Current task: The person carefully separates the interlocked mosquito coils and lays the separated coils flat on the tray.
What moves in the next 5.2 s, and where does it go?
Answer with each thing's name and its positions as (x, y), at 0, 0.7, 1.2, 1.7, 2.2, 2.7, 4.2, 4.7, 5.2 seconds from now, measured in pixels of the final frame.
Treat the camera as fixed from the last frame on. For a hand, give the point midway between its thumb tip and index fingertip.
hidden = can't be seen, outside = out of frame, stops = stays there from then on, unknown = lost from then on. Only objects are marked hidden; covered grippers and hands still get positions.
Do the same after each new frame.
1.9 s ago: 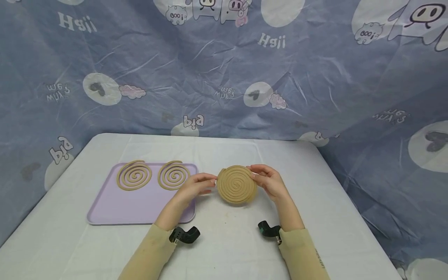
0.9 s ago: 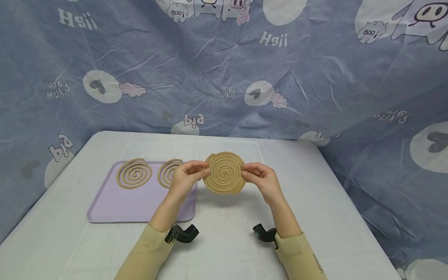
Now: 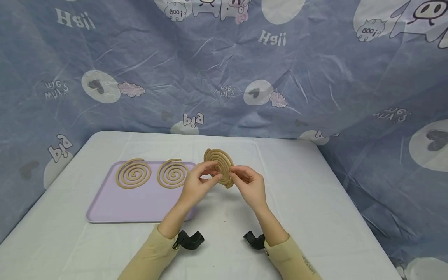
tan spiral mosquito coil: (219, 167) (225, 169) (226, 171) stops
tan spiral mosquito coil: (221, 168) (226, 169) (227, 171) stops

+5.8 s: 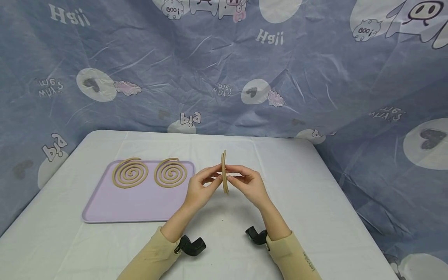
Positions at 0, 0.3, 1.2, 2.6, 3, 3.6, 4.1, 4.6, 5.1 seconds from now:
tan spiral mosquito coil: (225, 173) (225, 172) (226, 175) (228, 181) stops

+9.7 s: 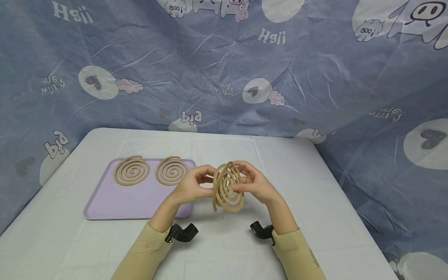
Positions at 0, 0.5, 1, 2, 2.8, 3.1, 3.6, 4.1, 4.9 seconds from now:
tan spiral mosquito coil: (222, 186) (223, 184) (226, 186) (230, 198) (225, 195) (223, 193) (221, 190) (217, 189) (214, 187)
left hand: (225, 185) (226, 181) (228, 173) (216, 187) (215, 185) (216, 179) (216, 175) stops

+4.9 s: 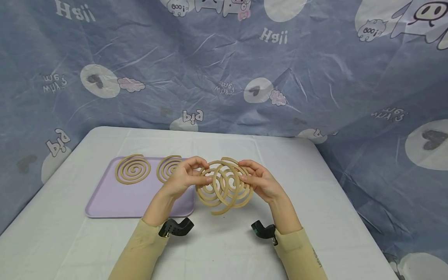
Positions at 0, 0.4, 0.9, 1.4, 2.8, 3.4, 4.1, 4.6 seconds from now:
tan spiral mosquito coil: (216, 186) (214, 185) (209, 187) (209, 188) (210, 188) (211, 167) (210, 185) (212, 165)
tan spiral mosquito coil: (234, 183) (235, 183) (238, 184) (239, 185) (239, 184) (238, 169) (239, 187) (240, 168)
left hand: (214, 175) (213, 175) (212, 174) (212, 173) (211, 174) (208, 159) (211, 175) (208, 159)
right hand: (245, 172) (246, 171) (247, 171) (246, 174) (246, 170) (251, 160) (247, 176) (252, 161)

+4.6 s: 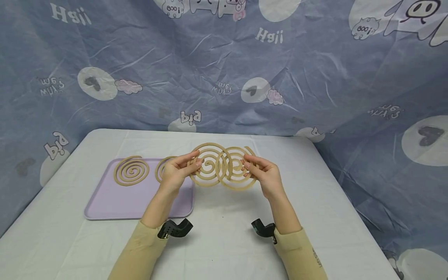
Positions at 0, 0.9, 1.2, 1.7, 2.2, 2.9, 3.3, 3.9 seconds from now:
tan spiral mosquito coil: (209, 165) (207, 175) (207, 162) (202, 155) (199, 154) (200, 156) (198, 156) (191, 153)
tan spiral mosquito coil: (237, 168) (238, 178) (240, 164) (237, 156) (235, 156) (236, 159) (235, 157) (235, 156)
left hand: (205, 159) (207, 169) (204, 157) (198, 152) (195, 151) (195, 152) (194, 151) (187, 149)
right hand: (249, 161) (248, 169) (254, 158) (255, 158) (253, 165) (255, 164) (258, 161) (259, 160)

